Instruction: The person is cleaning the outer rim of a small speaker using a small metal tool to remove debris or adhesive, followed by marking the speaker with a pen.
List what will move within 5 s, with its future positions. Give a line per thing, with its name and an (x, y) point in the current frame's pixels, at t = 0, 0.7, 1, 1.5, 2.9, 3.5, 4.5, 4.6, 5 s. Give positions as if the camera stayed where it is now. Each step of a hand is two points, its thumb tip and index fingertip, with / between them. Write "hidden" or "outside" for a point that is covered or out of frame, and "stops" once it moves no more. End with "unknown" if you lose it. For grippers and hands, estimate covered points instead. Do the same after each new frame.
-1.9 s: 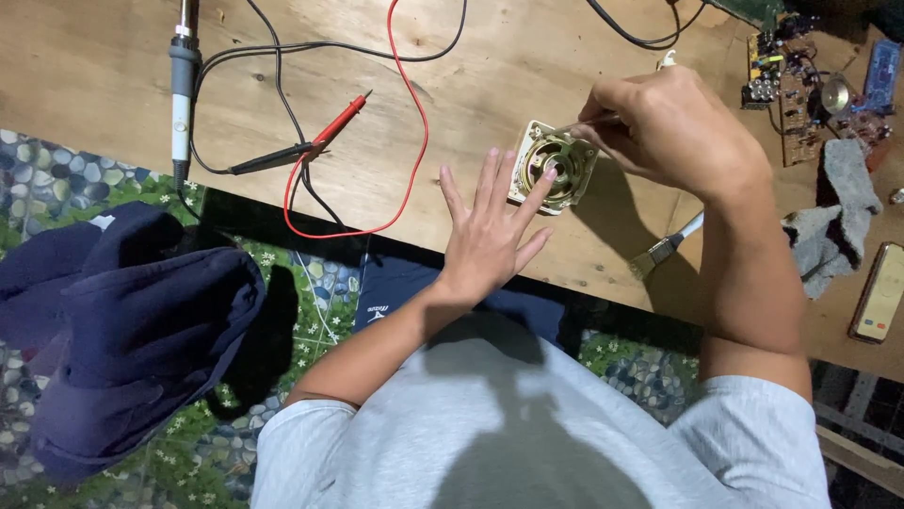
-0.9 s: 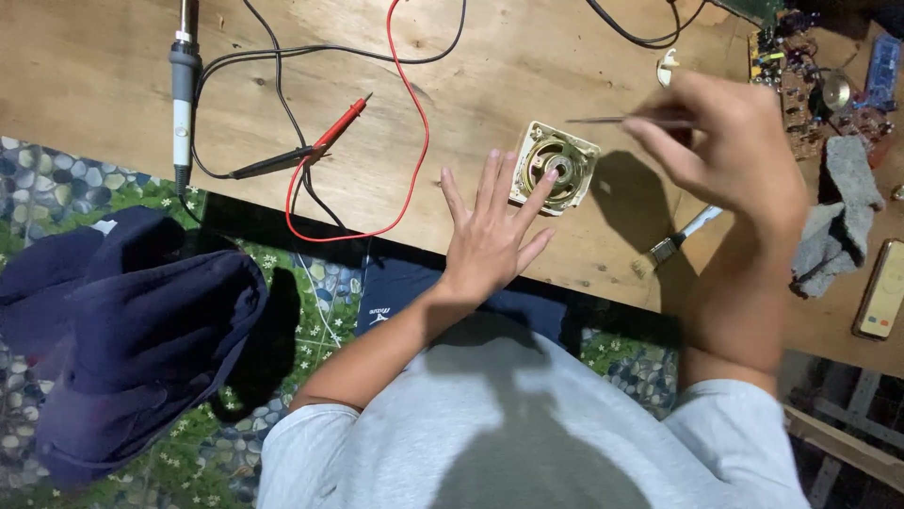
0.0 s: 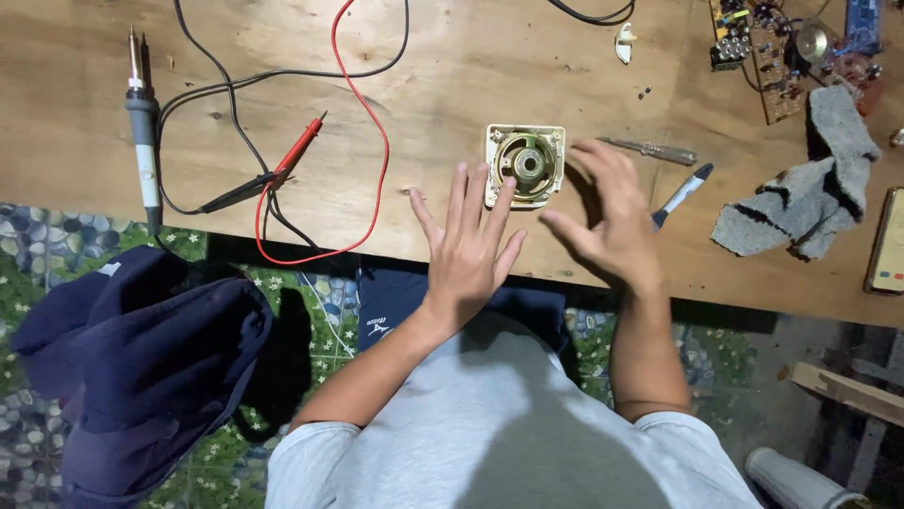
small speaker in cream plastic frame: (525, 165) (514, 164) (513, 164) (517, 161) (508, 178) (511, 177) (500, 172) stops
clear-handled tester screwdriver: (650, 148) (650, 148) (650, 148) (650, 148) (648, 174) (661, 162) stops
left hand: (524, 229)/(515, 180) (528, 215)/(518, 161) (522, 211)/(519, 164) (521, 207)/(521, 162) (526, 218)/(478, 149) (533, 223)/(492, 146) (519, 217)/(519, 200) stops
right hand: (540, 211)/(568, 149) (637, 169)/(647, 138) (670, 180)/(682, 154) (648, 249)/(653, 232) (648, 181)/(649, 163) (635, 57)/(641, 39) (520, 149)/(522, 143) (517, 150)/(518, 147) (512, 145)/(514, 140)

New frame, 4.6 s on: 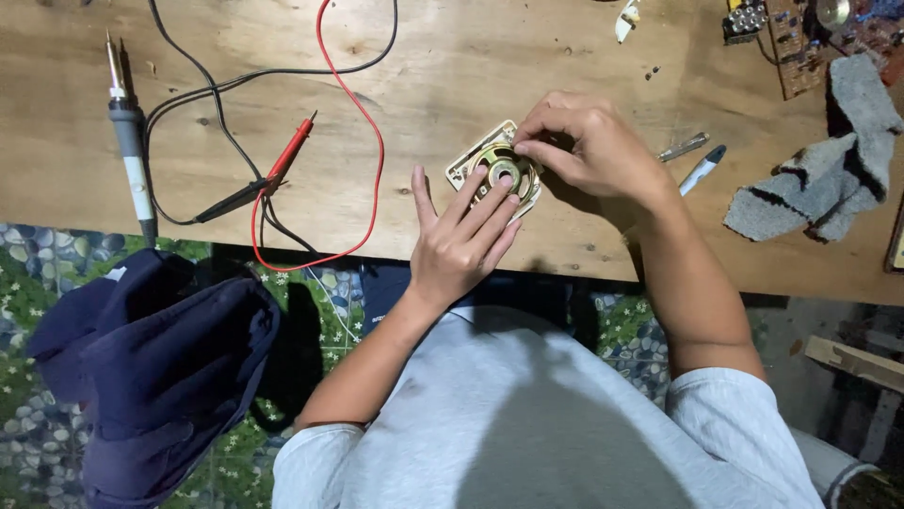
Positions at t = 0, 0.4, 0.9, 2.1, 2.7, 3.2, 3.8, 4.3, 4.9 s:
clear-handled tester screwdriver: (672, 153) (672, 153) (672, 153) (662, 163) (578, 141) (550, 139) (544, 138) (540, 138) (523, 134)
right hand: (515, 148)/(516, 144) (509, 142)/(512, 136) (510, 137)/(540, 122) (663, 169)/(672, 154) (596, 141)/(601, 130) (569, 138)/(571, 131) (566, 136)/(564, 127) (562, 136)/(560, 127) (532, 140)/(538, 117)

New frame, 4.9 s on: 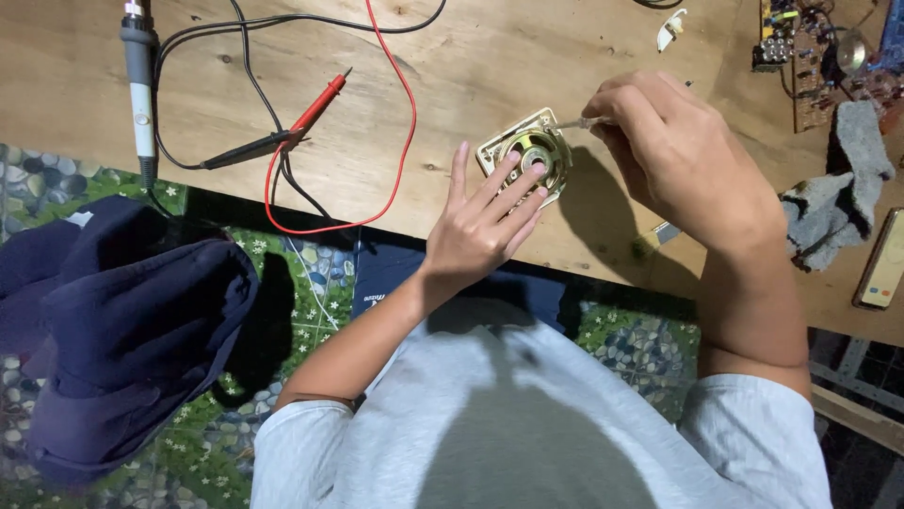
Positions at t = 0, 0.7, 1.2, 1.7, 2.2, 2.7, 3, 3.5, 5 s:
clear-handled tester screwdriver: (589, 122) (571, 116) (586, 118) (594, 113) (597, 113) (600, 116) (588, 120) (583, 115) (730, 142)
left hand: (540, 207)/(544, 195) (538, 206)/(544, 197) (539, 206)/(544, 195) (539, 206)/(544, 195) (540, 206)/(544, 197) (542, 207)/(543, 197) (542, 206)/(542, 198) (541, 207)/(543, 196) (565, 233)/(554, 173)
right hand: (589, 131)/(598, 108) (580, 112)/(609, 100) (577, 125)/(621, 113) (584, 127)/(607, 95) (600, 119)/(608, 102) (592, 130)/(610, 105) (581, 119)/(616, 114) (570, 113)/(596, 103) (701, 126)/(765, 98)

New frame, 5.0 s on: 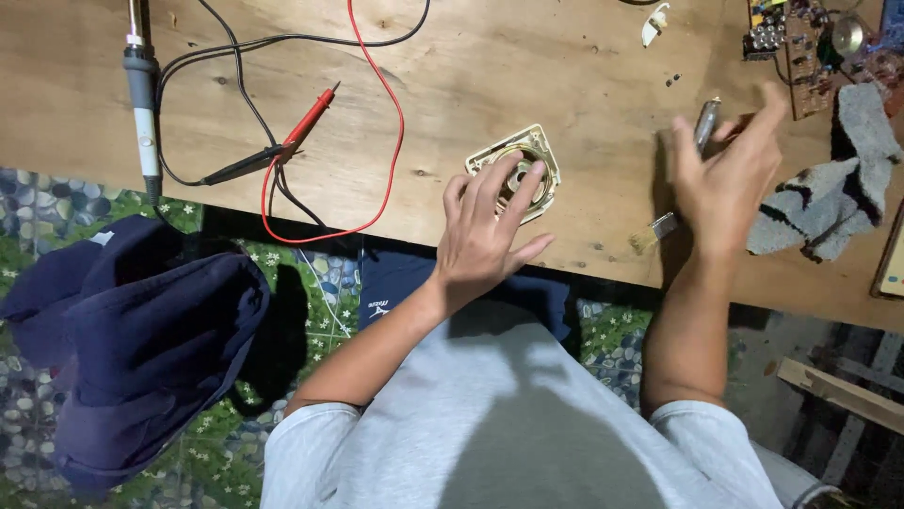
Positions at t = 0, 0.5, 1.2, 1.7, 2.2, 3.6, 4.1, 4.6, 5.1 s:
small speaker in cream plastic frame: (514, 174) (524, 169) (528, 162) stops
tiny dark screw: (668, 83) (668, 83) (668, 83) (668, 83) (668, 83) (670, 78) (589, 115) (539, 126) (537, 123)
left hand: (557, 231)/(540, 171) (531, 266)/(485, 141) (530, 215)/(500, 117) (532, 214)/(498, 119) (536, 215)/(500, 122) (544, 201)/(546, 147) stops
right hand: (689, 118)/(751, 85) (537, 225)/(570, 140) (529, 207)/(543, 136) (531, 205)/(541, 142) (528, 206)/(538, 143) (676, 83)/(674, 72) (596, 116)/(591, 106) (540, 125)/(537, 122) (540, 124)/(536, 121)

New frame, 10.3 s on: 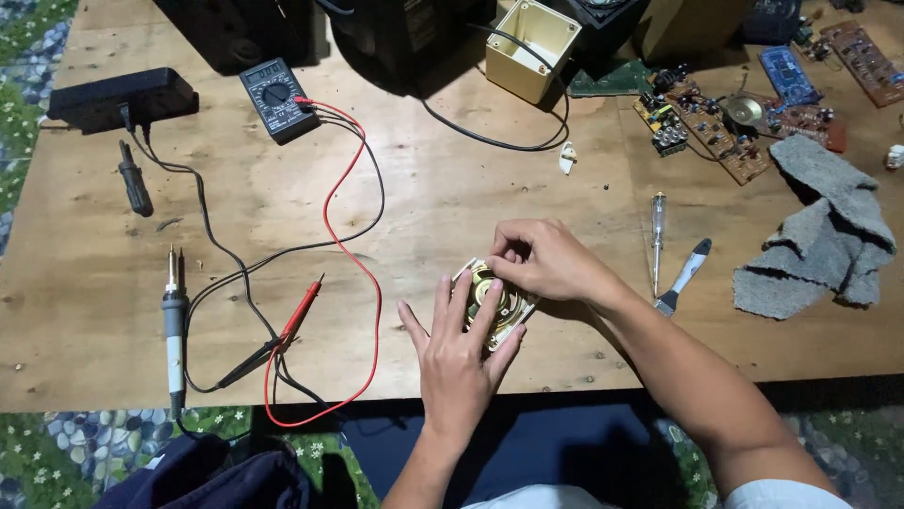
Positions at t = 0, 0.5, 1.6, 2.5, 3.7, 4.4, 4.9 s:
clear-handled tester screwdriver: (657, 242) (657, 242) (657, 242) (543, 216) (496, 228) stops
right hand: (492, 260)/(502, 266) (496, 264)/(506, 270) (649, 256)/(678, 227) (543, 211)/(542, 196) (491, 223)/(492, 215) stops

